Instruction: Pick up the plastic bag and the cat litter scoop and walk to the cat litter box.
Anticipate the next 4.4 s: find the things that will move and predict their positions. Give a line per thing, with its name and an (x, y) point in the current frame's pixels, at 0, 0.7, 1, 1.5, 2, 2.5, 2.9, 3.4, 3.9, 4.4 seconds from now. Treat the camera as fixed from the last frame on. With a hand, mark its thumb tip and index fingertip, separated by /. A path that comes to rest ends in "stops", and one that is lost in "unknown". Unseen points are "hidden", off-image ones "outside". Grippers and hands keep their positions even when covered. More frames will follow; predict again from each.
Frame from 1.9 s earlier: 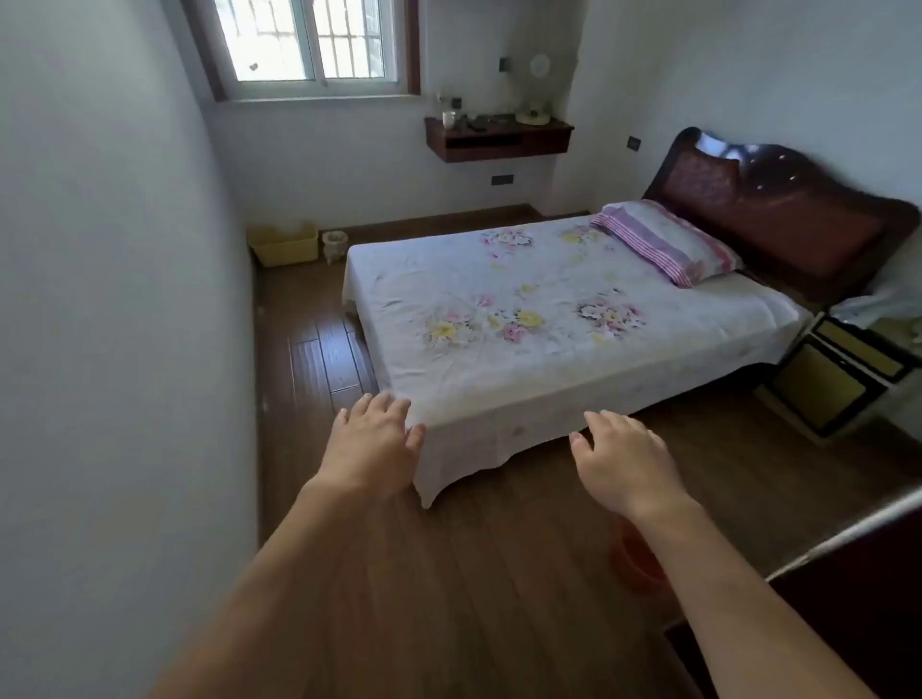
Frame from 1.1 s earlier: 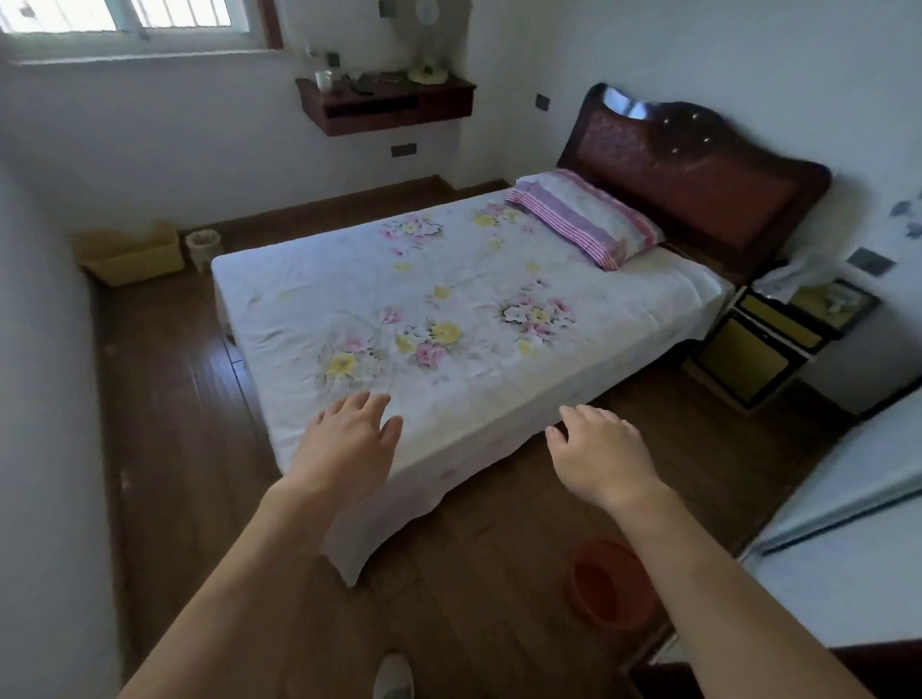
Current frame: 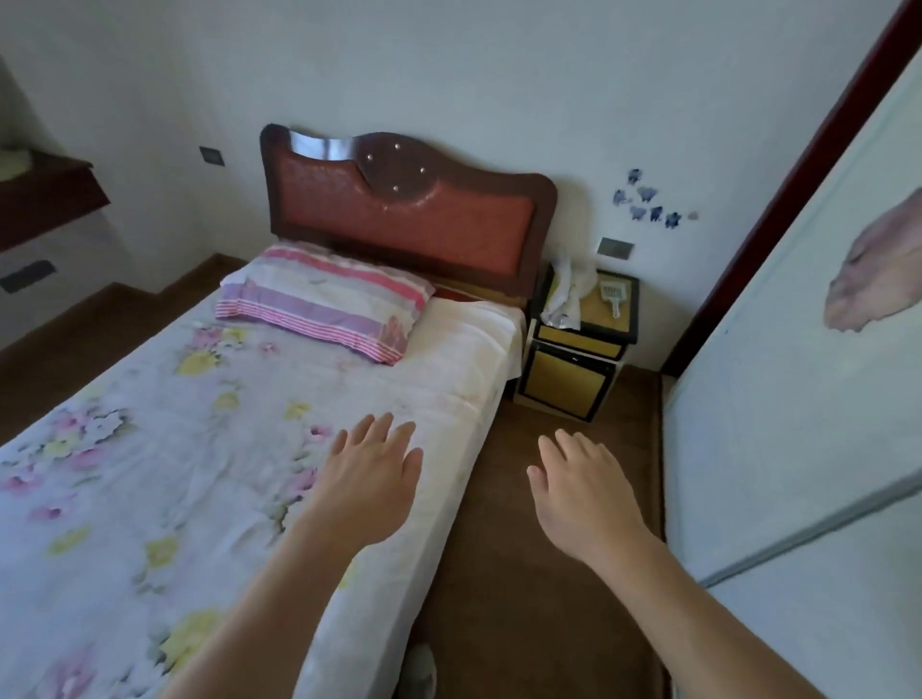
clear plastic bag with yellow smiley face: (568, 294) (568, 294) (568, 294) (568, 294) (568, 294) (567, 293) (572, 280) (562, 210) (425, 225) (271, 562)
pale blue slotted litter scoop: (614, 295) (614, 295) (614, 295) (614, 295) (614, 295) (612, 295) (613, 282) (614, 209) (465, 179) (242, 383)
left hand: (418, 442)/(413, 414) (531, 258)/(525, 249) (561, 224)/(556, 219) (573, 226)/(569, 228) (576, 274)/(565, 273) (566, 292)/(560, 276) (570, 276)/(565, 262) (559, 214)/(545, 197) (435, 240)/(403, 222) (313, 545)/(245, 606)
right hand: (530, 460)/(539, 428) (600, 277)/(607, 270) (624, 244)/(627, 247) (623, 237)/(626, 241) (611, 284)/(615, 291) (609, 303)/(611, 307) (609, 288)/(607, 292) (613, 219)/(613, 225) (482, 198)/(482, 199) (290, 407)/(300, 403)

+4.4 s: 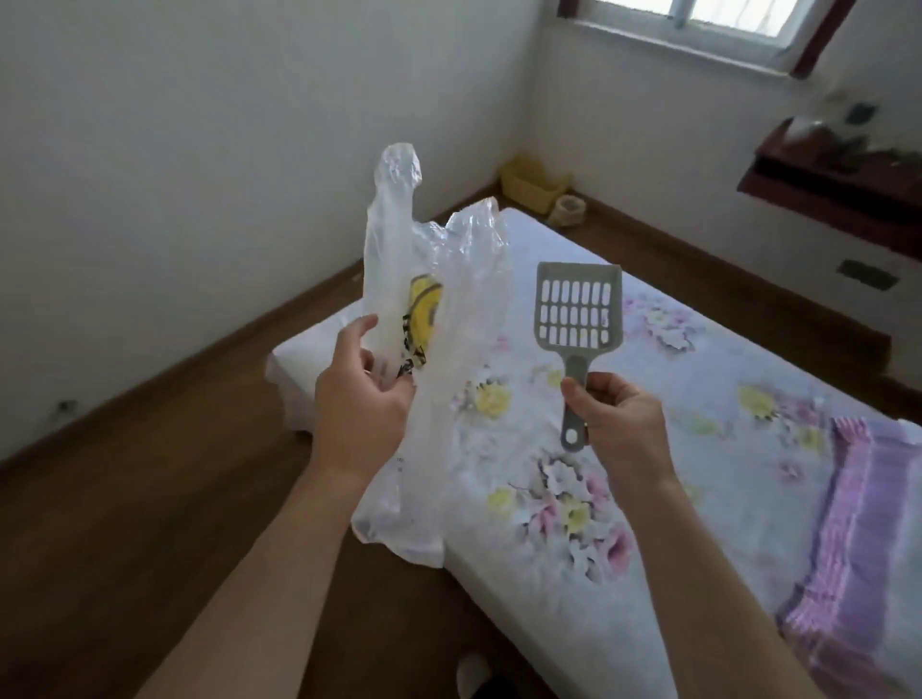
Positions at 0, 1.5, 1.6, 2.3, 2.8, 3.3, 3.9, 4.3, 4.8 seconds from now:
clear plastic bag with yellow smiley face: (424, 353) (85, 145) (106, 126) (260, 71) (367, 48) (452, 30) (524, 25) (546, 26) (548, 65)
pale blue slotted litter scoop: (578, 331) (157, 116) (178, 105) (312, 80) (414, 55) (494, 35) (565, 27) (582, 26) (579, 61)
left hand: (414, 371)/(383, 318) (67, 138)/(40, 111) (87, 119)/(66, 93) (248, 65)/(250, 44) (358, 42)/(361, 25) (446, 24)/(449, 10) (518, 18)/(520, 6) (543, 19)/(543, 9) (547, 57)/(542, 47)
right hand: (562, 381)/(566, 390) (159, 141)/(164, 149) (178, 127)/(182, 135) (297, 91)/(295, 93) (401, 61)/(401, 63) (481, 39)/(480, 43) (555, 30)/(557, 33) (575, 27)/(577, 31) (575, 65)/(576, 67)

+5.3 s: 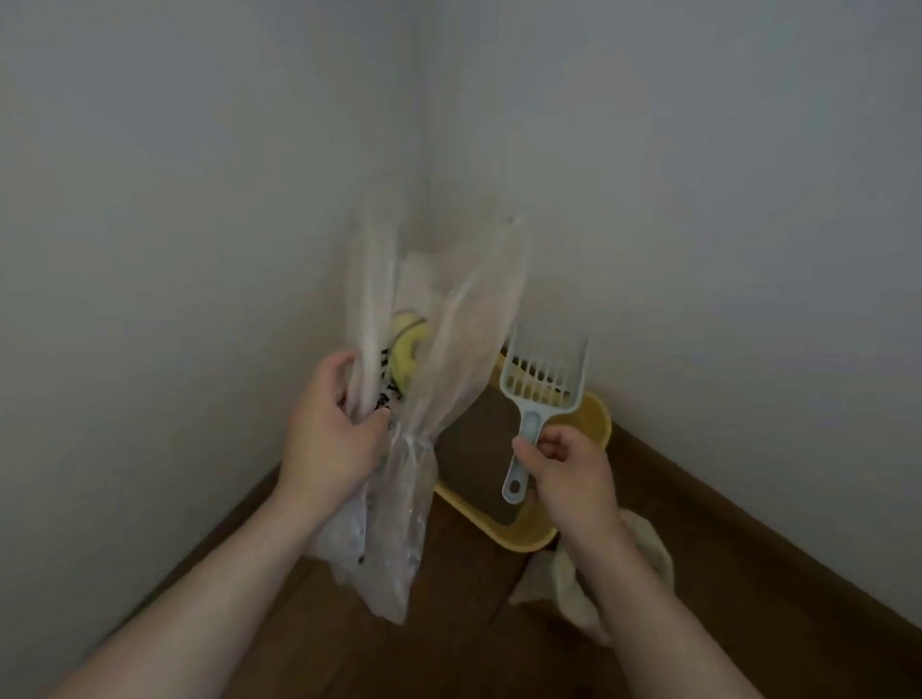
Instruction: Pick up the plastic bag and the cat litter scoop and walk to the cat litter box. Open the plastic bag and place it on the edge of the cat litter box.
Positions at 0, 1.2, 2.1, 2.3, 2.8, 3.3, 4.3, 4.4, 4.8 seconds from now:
clear plastic bag with yellow smiley face: (412, 404) (428, 432) (324, 452) (300, 446) (293, 464) (282, 477) (273, 497) stops
pale blue slotted litter scoop: (537, 398) (503, 437) (431, 517) stops
left hand: (388, 410)/(366, 351) (417, 437)/(400, 401) (313, 485)/(262, 455) (286, 470)/(222, 433) (239, 434)/(234, 424) (236, 469)/(230, 478) (238, 535)/(234, 535) (238, 540)/(231, 540) (238, 520)/(227, 526)
right hand: (519, 434)/(522, 439) (481, 463)/(487, 462) (356, 439)/(359, 435) (340, 462)/(343, 452) (352, 482)/(349, 468) (252, 407)/(240, 371) (298, 477)/(270, 431) (290, 484)/(254, 443) (286, 460)/(296, 453)

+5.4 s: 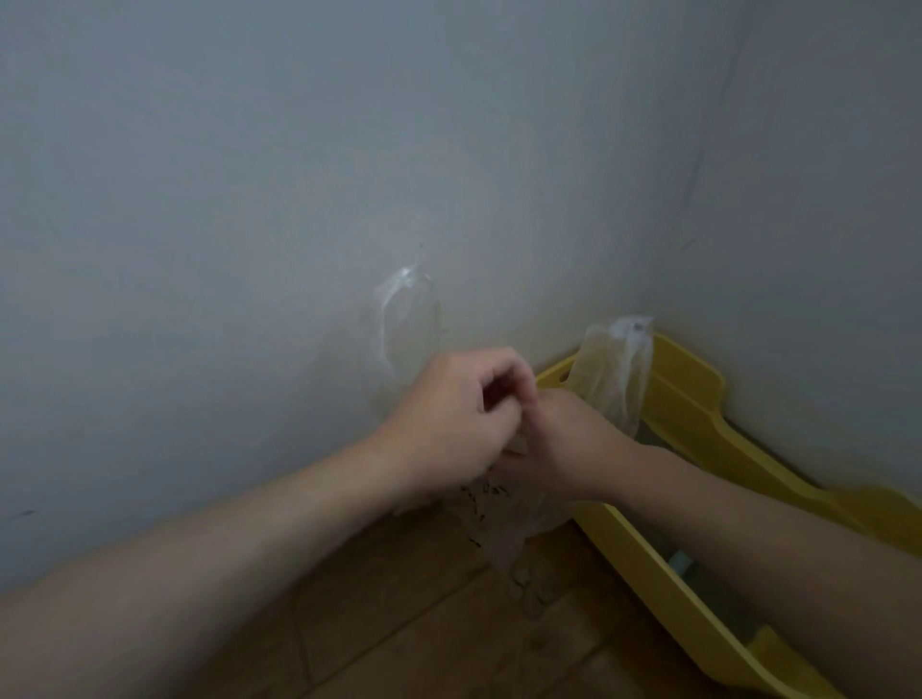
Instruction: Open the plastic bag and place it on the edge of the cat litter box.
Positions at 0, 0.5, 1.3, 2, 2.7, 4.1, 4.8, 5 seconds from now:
clear plastic bag with yellow smiley face: (500, 497) (480, 502) (457, 520) (469, 502) (463, 546) (458, 548) (475, 558) (481, 561)
left hand: (511, 396)/(535, 405) (481, 501)/(505, 424) (474, 494)/(497, 468) (439, 558)/(424, 413) (454, 531)/(480, 475) (477, 472)/(517, 444) (479, 490)/(513, 434) (502, 489)/(527, 422)
right hand: (492, 448)/(494, 442) (487, 488)/(518, 488) (528, 505)/(463, 440) (543, 552)/(505, 435) (464, 519)/(478, 426) (532, 592)/(485, 466) (554, 524)/(546, 418) (586, 505)/(588, 405)

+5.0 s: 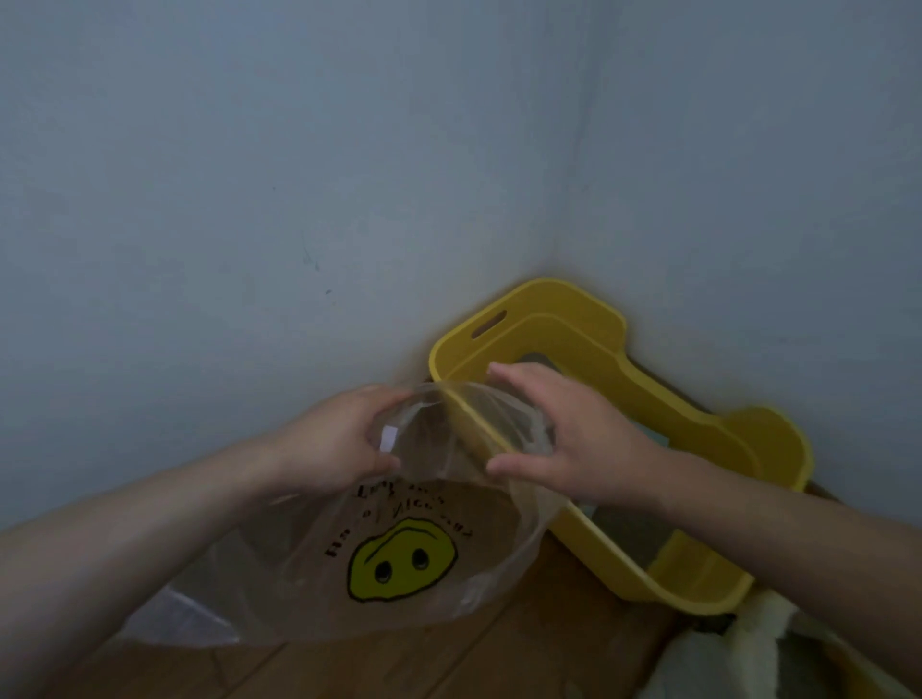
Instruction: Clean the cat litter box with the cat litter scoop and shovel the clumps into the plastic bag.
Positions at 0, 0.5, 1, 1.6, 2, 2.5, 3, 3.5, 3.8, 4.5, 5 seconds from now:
clear plastic bag with yellow smiley face: (385, 533) (397, 538) (408, 530) (404, 532) (393, 542) (379, 526) (403, 492) (401, 503) (396, 508) (393, 524) (366, 551)
pale blue slotted litter scoop: (653, 438) (653, 438) (621, 446) (594, 425) (609, 479) (582, 474) (512, 417) (510, 407) (538, 405) (548, 407) (507, 401)
left hand: (404, 457)/(428, 383) (432, 455)/(437, 371) (439, 456)/(457, 372) (426, 449)/(440, 365) (388, 472)/(417, 381) (361, 458)/(402, 377) (377, 440)/(408, 360) (373, 455)/(402, 374) (385, 441)/(415, 365) (402, 461)/(427, 376) (368, 462)/(414, 375)
right hand: (482, 461)/(483, 358) (607, 464)/(620, 484) (580, 482)/(607, 496) (617, 478)/(618, 466) (644, 488)/(655, 496) (609, 490)/(614, 495) (537, 452)/(533, 455) (540, 447)/(535, 431) (571, 447)/(566, 427) (590, 450)/(580, 425) (579, 438)/(567, 414)

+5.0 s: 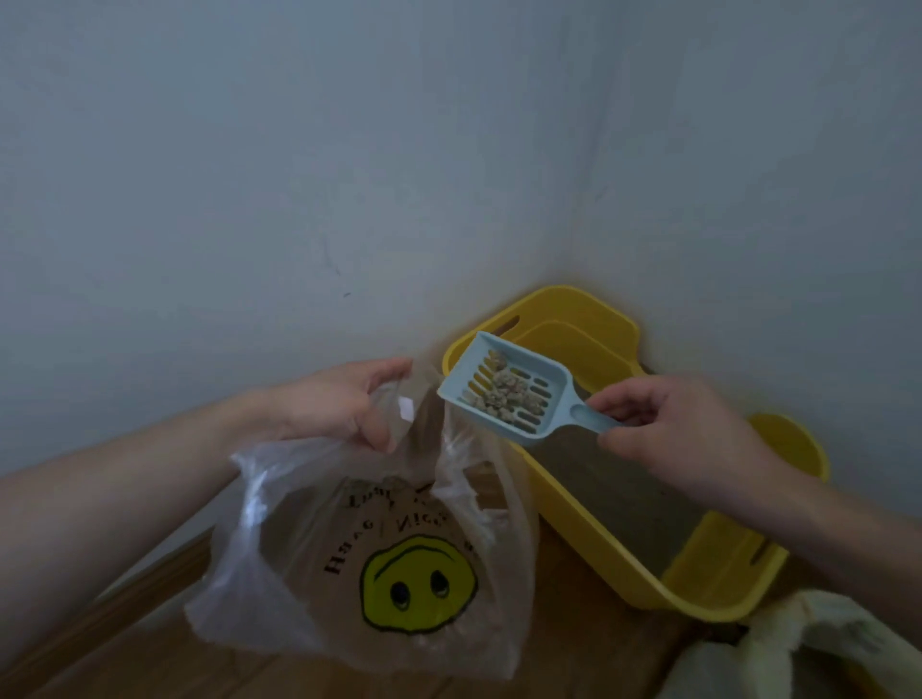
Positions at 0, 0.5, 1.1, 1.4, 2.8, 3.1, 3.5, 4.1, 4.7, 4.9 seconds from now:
clear plastic bag with yellow smiley face: (382, 540) (365, 554) (391, 546) (405, 517) (438, 522) (442, 514) (452, 496) (449, 473) (441, 485) (441, 487)
pale blue slotted litter scoop: (521, 393) (450, 518) (424, 486) (435, 468) (590, 404) (665, 464) (657, 457) (565, 403) (549, 388) (562, 389)
left hand: (386, 453)/(431, 373) (391, 456)/(409, 377) (382, 465)/(418, 393) (376, 452)/(412, 380) (437, 451)/(474, 371) (469, 448)/(501, 374) (492, 442)/(511, 373) (470, 431)/(495, 368) (461, 439)/(489, 375) (463, 429)/(488, 364)
right hand: (592, 437)/(580, 412) (532, 523)/(506, 516) (495, 532)/(475, 495) (504, 509)/(486, 485) (647, 438)/(634, 422) (722, 476)/(723, 477) (704, 463)/(710, 474) (594, 411)/(587, 408) (584, 413)/(580, 396) (598, 415)/(595, 396)

